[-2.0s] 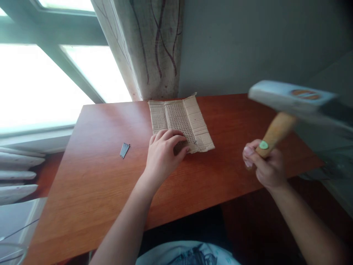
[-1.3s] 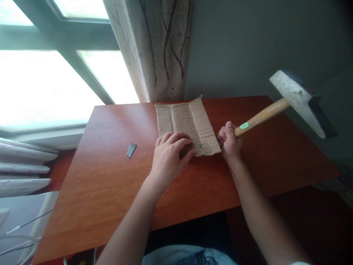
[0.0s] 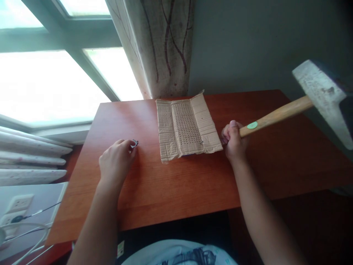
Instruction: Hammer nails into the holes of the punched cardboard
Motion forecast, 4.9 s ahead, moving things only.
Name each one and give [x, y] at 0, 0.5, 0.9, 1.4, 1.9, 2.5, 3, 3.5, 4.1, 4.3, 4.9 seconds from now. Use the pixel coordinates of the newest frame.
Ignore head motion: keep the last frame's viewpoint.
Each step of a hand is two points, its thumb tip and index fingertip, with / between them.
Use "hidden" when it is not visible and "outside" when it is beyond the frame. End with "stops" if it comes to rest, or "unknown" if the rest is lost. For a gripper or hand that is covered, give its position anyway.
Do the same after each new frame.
wooden-handled hammer: [286, 111] [289, 112] [288, 112] [286, 112] [285, 111] [285, 111] [286, 111] [277, 105] [242, 134] [249, 142] [238, 146]
steel nail: hidden [135, 148] [141, 151] [187, 140] [193, 136] [196, 138] [197, 139] stops
left hand: [136, 146]/[135, 148] [137, 147]/[136, 148] [140, 152]/[139, 154] [186, 144]/[184, 140] [194, 139]/[194, 140] [195, 140]/[196, 140] [195, 141]/[197, 141] stops
right hand: [233, 121]/[231, 139] [235, 121]/[232, 138] [234, 121]/[232, 138] [234, 121]/[231, 138] [233, 119]/[230, 137] [233, 119]/[230, 138] [233, 119]/[230, 137] [232, 119]/[230, 137] [254, 157]/[265, 166] [257, 163]/[270, 173] [252, 168]/[263, 176]

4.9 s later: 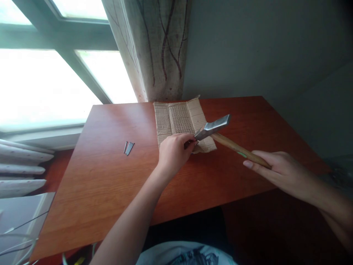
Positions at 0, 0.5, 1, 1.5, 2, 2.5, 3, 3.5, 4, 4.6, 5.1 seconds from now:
wooden-handled hammer: [231, 145] [230, 143] [235, 145] [235, 143] [226, 147] [226, 147] [281, 125] [284, 113] [273, 116] [268, 117] [268, 116]
left hand: [193, 143]/[195, 143] [192, 143]/[195, 144] [190, 145]/[192, 142] [188, 147]/[188, 142] [188, 148]/[187, 142] [188, 147]/[187, 142] [187, 147]/[188, 142] [188, 147]/[188, 142] [188, 147]/[188, 143] [188, 148]/[188, 142] [178, 140]/[180, 135]
right hand: [243, 164]/[253, 171] [244, 162]/[256, 171] [249, 164]/[255, 170] [247, 163]/[258, 173] [241, 164]/[249, 173] [238, 164]/[251, 175] [255, 152]/[258, 160] [239, 124]/[240, 144] [231, 124]/[234, 141] [228, 127]/[227, 142] [229, 126]/[230, 144]

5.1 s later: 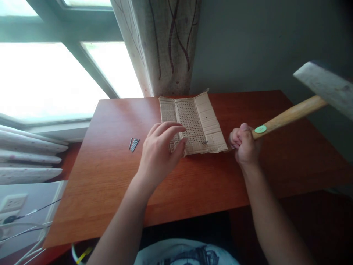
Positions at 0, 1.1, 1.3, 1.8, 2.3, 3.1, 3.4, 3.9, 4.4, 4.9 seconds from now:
wooden-handled hammer: [295, 113] [287, 113] [286, 112] [284, 112] [285, 112] [284, 113] [283, 112] [250, 120] [251, 139] [239, 143]
steel nail: [131, 144] [131, 142] [130, 134] [202, 137] [201, 137] [201, 138] stops
left hand: [184, 139]/[187, 133] [133, 141]/[128, 144] [132, 136]/[129, 132] [199, 140]/[200, 140] [198, 140]/[199, 140] [197, 140]/[200, 141] stops
right hand: [243, 124]/[242, 144] [239, 124]/[239, 143] [239, 124]/[239, 143] [238, 125]/[237, 143] [240, 124]/[238, 143] [239, 125]/[238, 143] [239, 124]/[238, 143] [244, 144]/[248, 151] [258, 160]/[272, 171] [253, 162]/[267, 173]

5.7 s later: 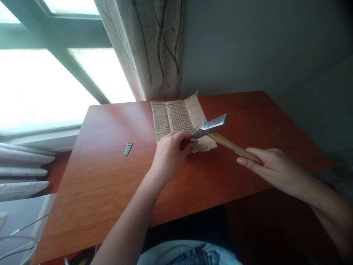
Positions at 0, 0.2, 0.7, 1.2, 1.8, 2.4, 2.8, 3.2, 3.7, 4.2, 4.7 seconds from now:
wooden-handled hammer: [226, 143] [228, 143] [224, 145] [273, 122] [271, 111] [269, 112] stops
steel nail: hidden hidden hidden hidden hidden hidden [126, 149] [126, 149] [123, 144] [178, 137] [188, 138]
left hand: [188, 145]/[191, 142] [187, 145]/[188, 142] [188, 145]/[188, 142] [187, 145]/[188, 142] [187, 145]/[187, 142] [139, 137]/[140, 134] [125, 147]/[123, 148] [127, 148]/[125, 150] [125, 144]/[121, 145] [180, 142]/[176, 139] [186, 141]/[188, 141]
right hand: [236, 161]/[248, 169] [237, 161]/[250, 169] [233, 163]/[244, 171] [245, 143]/[254, 155] [232, 120]/[234, 138] [231, 122]/[231, 139] stops

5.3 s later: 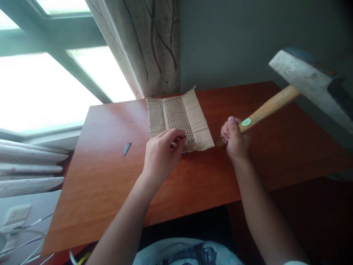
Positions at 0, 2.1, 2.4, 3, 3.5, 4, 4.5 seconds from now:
wooden-handled hammer: [274, 103] hidden [231, 134] [228, 134] [221, 142] [224, 140] [219, 143]

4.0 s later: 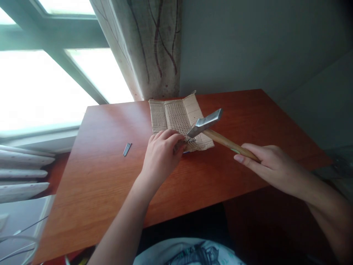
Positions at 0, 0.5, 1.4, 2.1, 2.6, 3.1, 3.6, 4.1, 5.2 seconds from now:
wooden-handled hammer: [223, 141] [219, 143] [217, 145] [214, 144] [264, 118] [280, 117] [274, 114] [269, 110] [265, 109]
left hand: [183, 145]/[185, 141] [183, 145]/[185, 142] [183, 145]/[185, 143] [183, 145]/[185, 143] [183, 145]/[185, 142] [183, 145]/[185, 142] [183, 145]/[185, 142] [181, 143]/[185, 138] [129, 148]/[128, 150]
right hand: [233, 157]/[242, 165] [230, 159]/[243, 167] [227, 159]/[238, 167] [225, 159]/[236, 167] [238, 138]/[247, 150] [238, 122]/[238, 142] [236, 119]/[234, 137] [231, 120]/[231, 136] [227, 120]/[230, 137]

